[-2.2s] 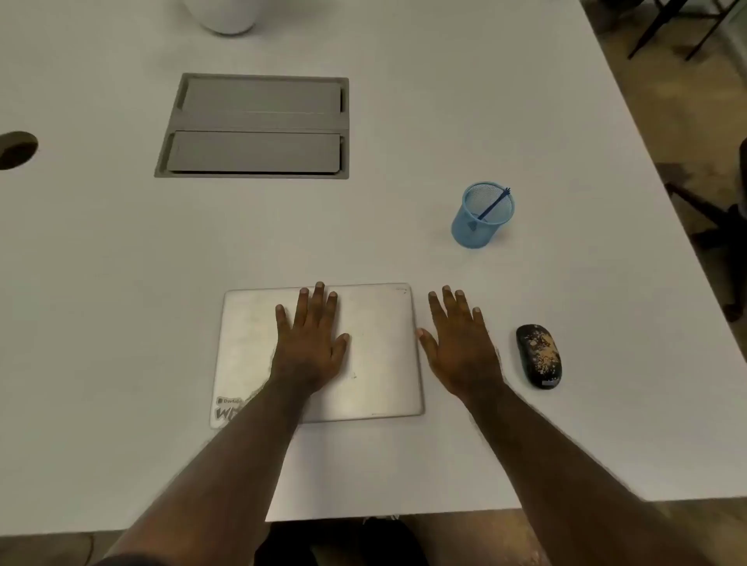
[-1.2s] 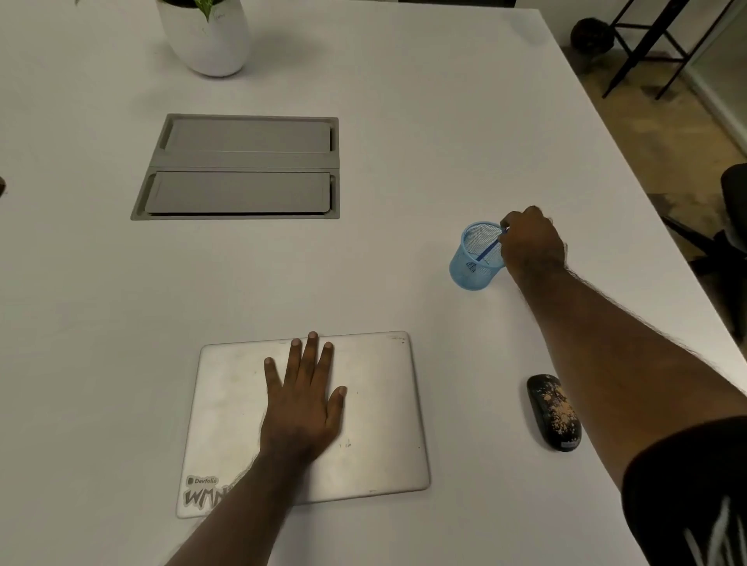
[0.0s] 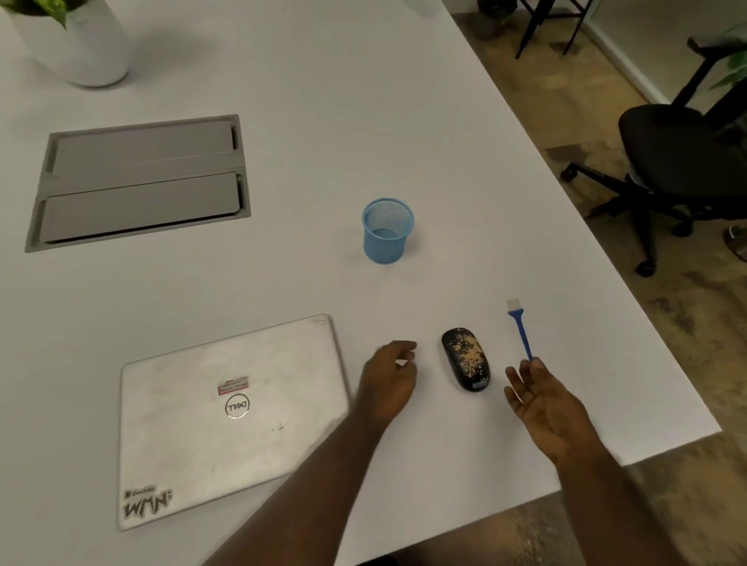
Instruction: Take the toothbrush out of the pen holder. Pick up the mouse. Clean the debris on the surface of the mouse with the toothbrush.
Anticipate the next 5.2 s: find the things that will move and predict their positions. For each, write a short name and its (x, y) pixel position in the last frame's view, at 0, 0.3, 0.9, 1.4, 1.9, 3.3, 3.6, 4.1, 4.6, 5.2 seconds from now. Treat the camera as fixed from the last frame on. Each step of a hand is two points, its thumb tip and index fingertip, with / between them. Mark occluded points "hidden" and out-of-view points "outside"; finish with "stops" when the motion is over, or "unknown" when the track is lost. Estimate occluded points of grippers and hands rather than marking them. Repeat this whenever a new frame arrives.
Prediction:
small blue brush with white bristles: (523, 333) (511, 326) (498, 331) (499, 336) (535, 352) outside outside outside outside outside
black computer mouse: (466, 358) (466, 358) (468, 360) (466, 364) (485, 378) outside outside outside outside outside
left hand: (409, 366)/(417, 347) (444, 360)/(453, 360) (441, 353)/(456, 352) (445, 354)/(449, 351) (462, 361)/(485, 359) outside outside outside outside outside
right hand: (532, 363)/(526, 360) (516, 353)/(510, 352) (505, 355)/(499, 348) (510, 360)/(503, 355) (544, 378)/(536, 372) outside outside outside outside outside

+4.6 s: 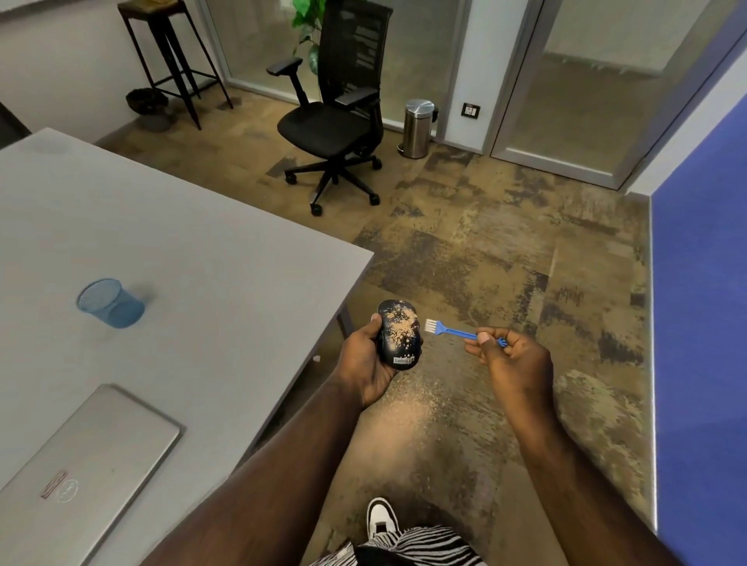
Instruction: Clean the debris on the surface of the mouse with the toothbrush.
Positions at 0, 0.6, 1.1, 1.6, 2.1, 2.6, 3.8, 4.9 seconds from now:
small blue brush with white bristles: (465, 334) (467, 329) (462, 320) (464, 312) (470, 302) (473, 299) (477, 318) (468, 349)
black computer mouse: (399, 334) (403, 332) (407, 336) (412, 337) (417, 340) (421, 342) (419, 337) (422, 332)
left hand: (378, 319)/(407, 324) (381, 316)/(412, 321) (387, 319)/(419, 324) (391, 321)/(425, 328) (397, 322)/(430, 329) (403, 325)/(434, 333) (398, 320)/(432, 328) (399, 315)/(428, 318)
right hand: (481, 333)/(477, 331) (484, 326)/(480, 326) (480, 316)/(477, 316) (484, 309)/(479, 309) (487, 299)/(481, 296) (485, 294)/(481, 293) (494, 309)/(489, 308) (489, 341)/(483, 333)

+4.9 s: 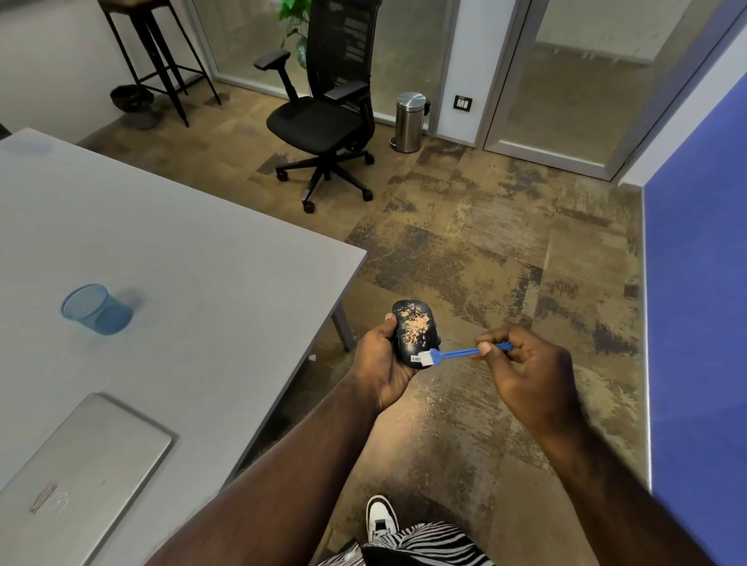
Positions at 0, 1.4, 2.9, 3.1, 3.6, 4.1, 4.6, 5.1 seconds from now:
small blue brush with white bristles: (462, 352) (485, 325) (488, 320) (478, 319) (488, 315) (476, 319) (489, 318) (478, 343)
right hand: (484, 344)/(477, 337) (507, 320)/(501, 315) (503, 313)/(498, 308) (498, 312)/(493, 307) (505, 309)/(499, 303) (497, 310)/(492, 305) (508, 311)/(504, 308) (501, 333)/(496, 330)

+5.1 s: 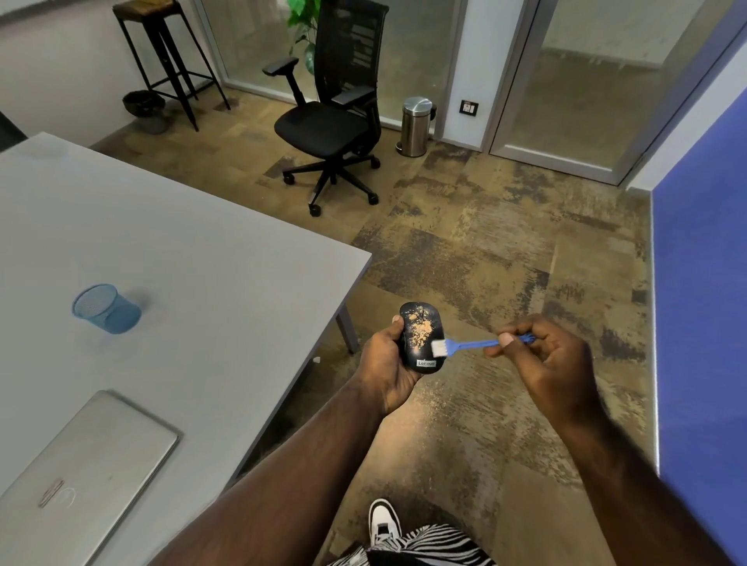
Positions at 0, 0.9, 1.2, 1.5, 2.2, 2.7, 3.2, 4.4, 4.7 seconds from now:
small blue brush with white bristles: (481, 344) (496, 337) (499, 334) (487, 329) (488, 313) (480, 310) (483, 316) (486, 324) (494, 326)
black computer mouse: (421, 337) (423, 335) (425, 336) (431, 341) (435, 347) stops
left hand: (399, 321)/(431, 323) (401, 318)/(432, 321) (401, 319)/(432, 322) (405, 322)/(439, 330) (411, 327)/(445, 336) stops
right hand: (503, 335)/(498, 331) (518, 338)/(514, 333) (519, 335)/(514, 329) (510, 326)/(504, 323) (507, 306)/(499, 303) (499, 305)/(490, 302) (504, 309)/(494, 307) (504, 317)/(494, 317) (514, 317)/(504, 317)

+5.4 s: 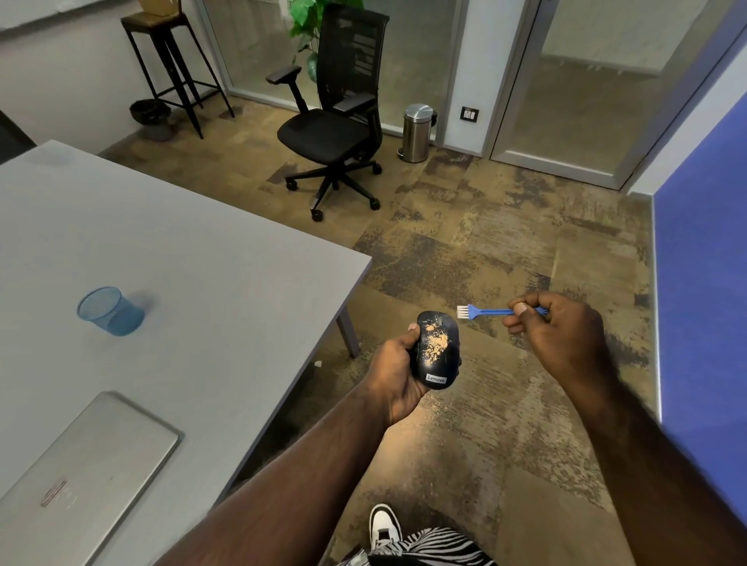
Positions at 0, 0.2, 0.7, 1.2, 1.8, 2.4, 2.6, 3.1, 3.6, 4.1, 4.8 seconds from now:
small blue brush with white bristles: (500, 312) (501, 322) (509, 321) (489, 326) (487, 336) (497, 316) (487, 331) (493, 329) (496, 329) (495, 329) (482, 319)
right hand: (520, 304)/(509, 305) (518, 312)/(509, 316) (533, 315)/(523, 315) (514, 315)/(504, 317) (511, 324)/(499, 325) (519, 308)/(508, 310) (511, 322)/(500, 321) (514, 323)/(505, 322) (519, 321)/(508, 320) (518, 322)/(509, 319) (503, 310)/(492, 310)

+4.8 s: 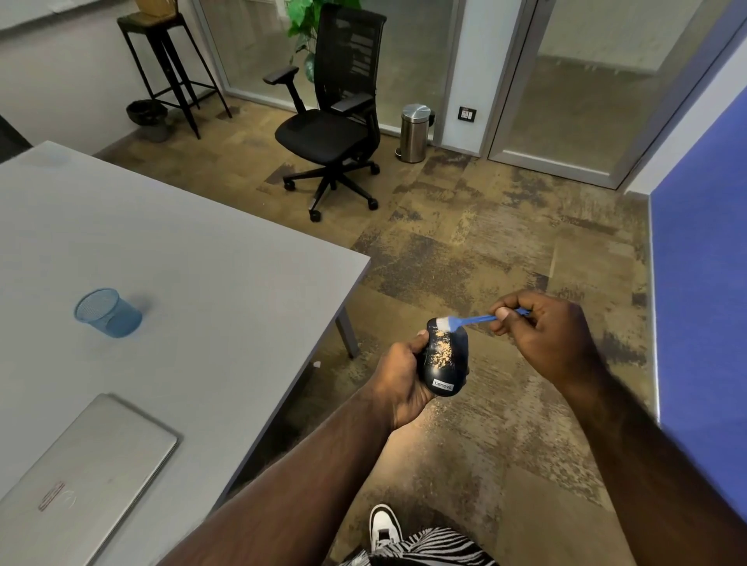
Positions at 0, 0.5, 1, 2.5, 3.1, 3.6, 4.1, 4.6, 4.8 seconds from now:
small blue brush with white bristles: (481, 319) (487, 313) (493, 311) (487, 318) (482, 322) (479, 327) (503, 313) (503, 335) (505, 328)
black computer mouse: (444, 356) (442, 355) (446, 361) (444, 360) (446, 368) (448, 371) (440, 360) stops
left hand: (423, 337)/(454, 344) (421, 336)/(453, 343) (426, 341)/(455, 348) (424, 341)/(452, 349) (428, 347)/(455, 354) (431, 350)/(456, 358) (421, 343)/(451, 348) stops
right hand: (502, 309)/(491, 310) (508, 303)/(497, 303) (514, 303)/(500, 301) (507, 305)/(495, 308) (496, 308)/(482, 315) (494, 307)/(476, 316) (529, 307)/(510, 302) (523, 331)/(510, 325) (530, 323)/(516, 322)

